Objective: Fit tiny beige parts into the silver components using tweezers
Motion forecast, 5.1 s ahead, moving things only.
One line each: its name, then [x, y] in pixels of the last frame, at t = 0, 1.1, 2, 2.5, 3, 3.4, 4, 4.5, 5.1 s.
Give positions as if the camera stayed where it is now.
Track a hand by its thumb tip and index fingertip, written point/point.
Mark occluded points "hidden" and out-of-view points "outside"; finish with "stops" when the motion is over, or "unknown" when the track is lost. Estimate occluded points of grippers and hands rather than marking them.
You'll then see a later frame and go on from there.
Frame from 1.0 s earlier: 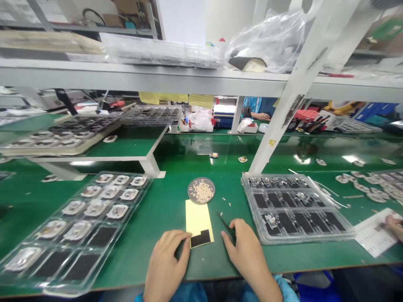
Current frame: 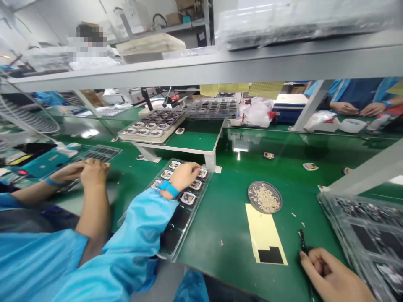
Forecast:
black tweezers: hidden [316, 241] [309, 237] [300, 230] [308, 237] [310, 242] [307, 244] [308, 248] [310, 262]
silver square housing: [203, 173] [205, 175] [251, 236] [264, 241] stops
left hand: [199, 170]/[201, 170] [204, 173]/[202, 172] [259, 236]/[249, 227] [267, 241]/[268, 237] [267, 240]/[267, 235] [266, 238]/[267, 234] [266, 238]/[267, 234] [268, 236]/[268, 230] [265, 235]/[263, 227]

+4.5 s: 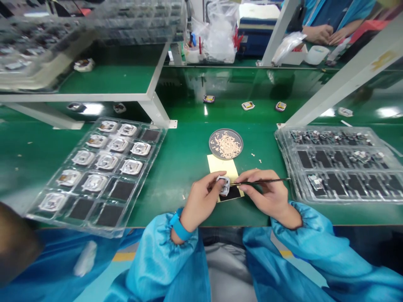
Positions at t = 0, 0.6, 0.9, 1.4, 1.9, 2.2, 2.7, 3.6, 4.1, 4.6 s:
black tweezers: [259, 181] [260, 191] [358, 170] [327, 178] [249, 184] [249, 179] [250, 176] [250, 180] [246, 184] [249, 182]
silver square housing: [223, 185] [222, 185] [225, 184] [229, 194] [226, 193] [229, 186] [229, 186] [231, 189] [232, 193] [233, 192]
small circuit board: [315, 182] [315, 182] [315, 182] [318, 182] [230, 191] [229, 184] [229, 185] [230, 188] [232, 193] [232, 192]
left hand: [226, 181]/[227, 174] [223, 180]/[223, 173] [224, 185]/[222, 173] [231, 187]/[225, 184] [224, 180]/[228, 179] [227, 193]/[229, 173] [230, 191]/[231, 174] [232, 195]/[230, 175] [232, 194]/[235, 180] [229, 192]/[235, 184]
right hand: [241, 189]/[250, 182] [246, 201]/[250, 197] [332, 175]/[319, 173] [314, 181]/[321, 174] [236, 194]/[235, 190] [235, 186]/[234, 186] [237, 182]/[235, 187] [233, 189]/[237, 180] [231, 191]/[234, 190] [231, 190]/[234, 187]

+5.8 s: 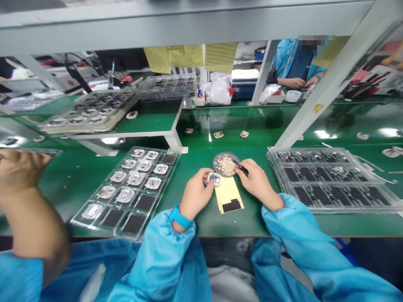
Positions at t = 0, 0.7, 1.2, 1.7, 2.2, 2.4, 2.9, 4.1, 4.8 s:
black tweezers: [241, 167] [232, 173] [240, 191] [261, 182] [255, 187] [253, 184] [254, 184] [257, 194] [255, 197]
silver square housing: [213, 179] [205, 140] [189, 138] stops
silver square housing: [161, 169] [161, 169] [161, 169] [161, 169] [162, 171] [163, 173] [227, 201] stops
round dish of beige parts: [226, 164] [227, 165] [228, 178] stops
small circuit board: [213, 179] [205, 140] [189, 138] stops
left hand: [212, 180]/[214, 172] [205, 141]/[201, 136] [213, 182]/[213, 179] [162, 169]/[158, 167] [162, 170]/[160, 164] [163, 176]/[168, 167] [231, 198]/[230, 193] [231, 199]/[232, 194] [230, 194]/[232, 192]
right hand: [237, 169]/[236, 167] [231, 177]/[229, 174] [236, 193]/[231, 191] [257, 188]/[256, 189] [246, 193]/[245, 192] [244, 190]/[244, 187] [245, 190]/[246, 189] [243, 199]/[242, 195] [243, 203]/[242, 198]

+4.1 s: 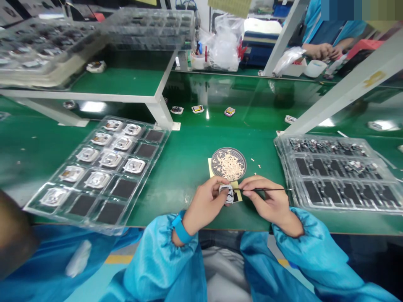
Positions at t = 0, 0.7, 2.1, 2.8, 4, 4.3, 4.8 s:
black tweezers: [263, 190] [261, 193] [320, 140] [253, 187] [251, 187] [250, 185] [247, 183]
silver square housing: [226, 193] [226, 193] [231, 198] [233, 190] [232, 190] [232, 190] [228, 185]
small circuit board: hidden hidden [303, 144] [234, 191] [232, 192] [232, 191] [228, 185]
left hand: [230, 190]/[230, 185] [229, 185]/[230, 183] [232, 189]/[233, 191] [233, 202]/[233, 182] [233, 198]/[232, 182] [232, 197]/[232, 183] [231, 192]/[228, 178]
right hand: [245, 193]/[244, 191] [244, 197]/[245, 193] [298, 148]/[300, 142] [239, 194]/[242, 201] [238, 194]/[241, 200] [239, 192]/[243, 201] [233, 189]/[237, 182]

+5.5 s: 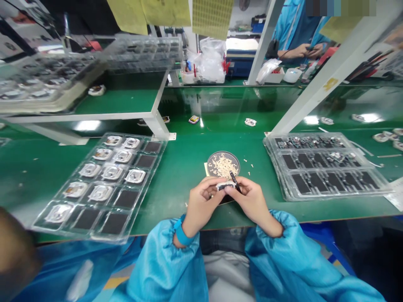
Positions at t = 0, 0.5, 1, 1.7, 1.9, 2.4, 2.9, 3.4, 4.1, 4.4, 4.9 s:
black tweezers: [235, 181] [246, 182] [243, 190] [240, 162] [249, 166] [265, 162] [250, 174] [255, 175] [249, 182] [253, 183] [253, 179]
silver square housing: [225, 185] [230, 187] [224, 188] [217, 147] [210, 122] [199, 122] stops
silver square housing: [250, 122] [250, 122] [250, 122] [250, 122] [250, 122] [251, 120] [224, 183] [220, 193] stops
small circuit board: [225, 187] [230, 189] [224, 190] [217, 147] [210, 122] [199, 122] stops
left hand: [227, 191]/[226, 181] [230, 191]/[231, 187] [222, 193]/[227, 186] [215, 148]/[217, 140] [213, 123]/[211, 118] [245, 127]/[236, 121] [226, 194]/[226, 173] [222, 190]/[224, 185] [222, 191]/[225, 184] [222, 188]/[226, 182] [221, 187]/[226, 182]
right hand: [226, 189]/[227, 184] [228, 187]/[236, 190] [233, 193]/[230, 189] [236, 166]/[235, 165] [243, 166]/[239, 166] [251, 163]/[249, 172] [239, 182]/[240, 178] [242, 182]/[245, 179] [237, 189]/[238, 186] [238, 192]/[240, 187] [236, 189]/[238, 186]

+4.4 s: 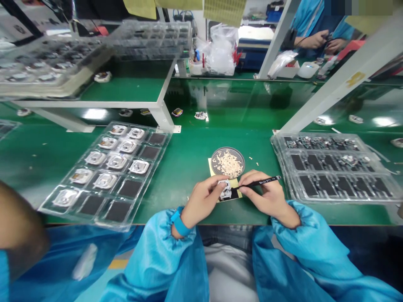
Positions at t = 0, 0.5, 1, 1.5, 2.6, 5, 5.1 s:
black tweezers: [259, 182] [258, 178] [317, 176] [298, 134] [246, 182] [231, 167] [236, 169]
silver square housing: [225, 190] [225, 191] [233, 188] [224, 191] [226, 187] [250, 170] [240, 170]
small circuit board: hidden hidden hidden [289, 142] [227, 186] [222, 176] [219, 177]
right hand: [242, 190]/[245, 185] [240, 187]/[242, 183] [301, 173]/[286, 179] [291, 143]/[298, 140] [231, 186]/[234, 197] [219, 188]/[217, 179] [224, 185]/[221, 179]

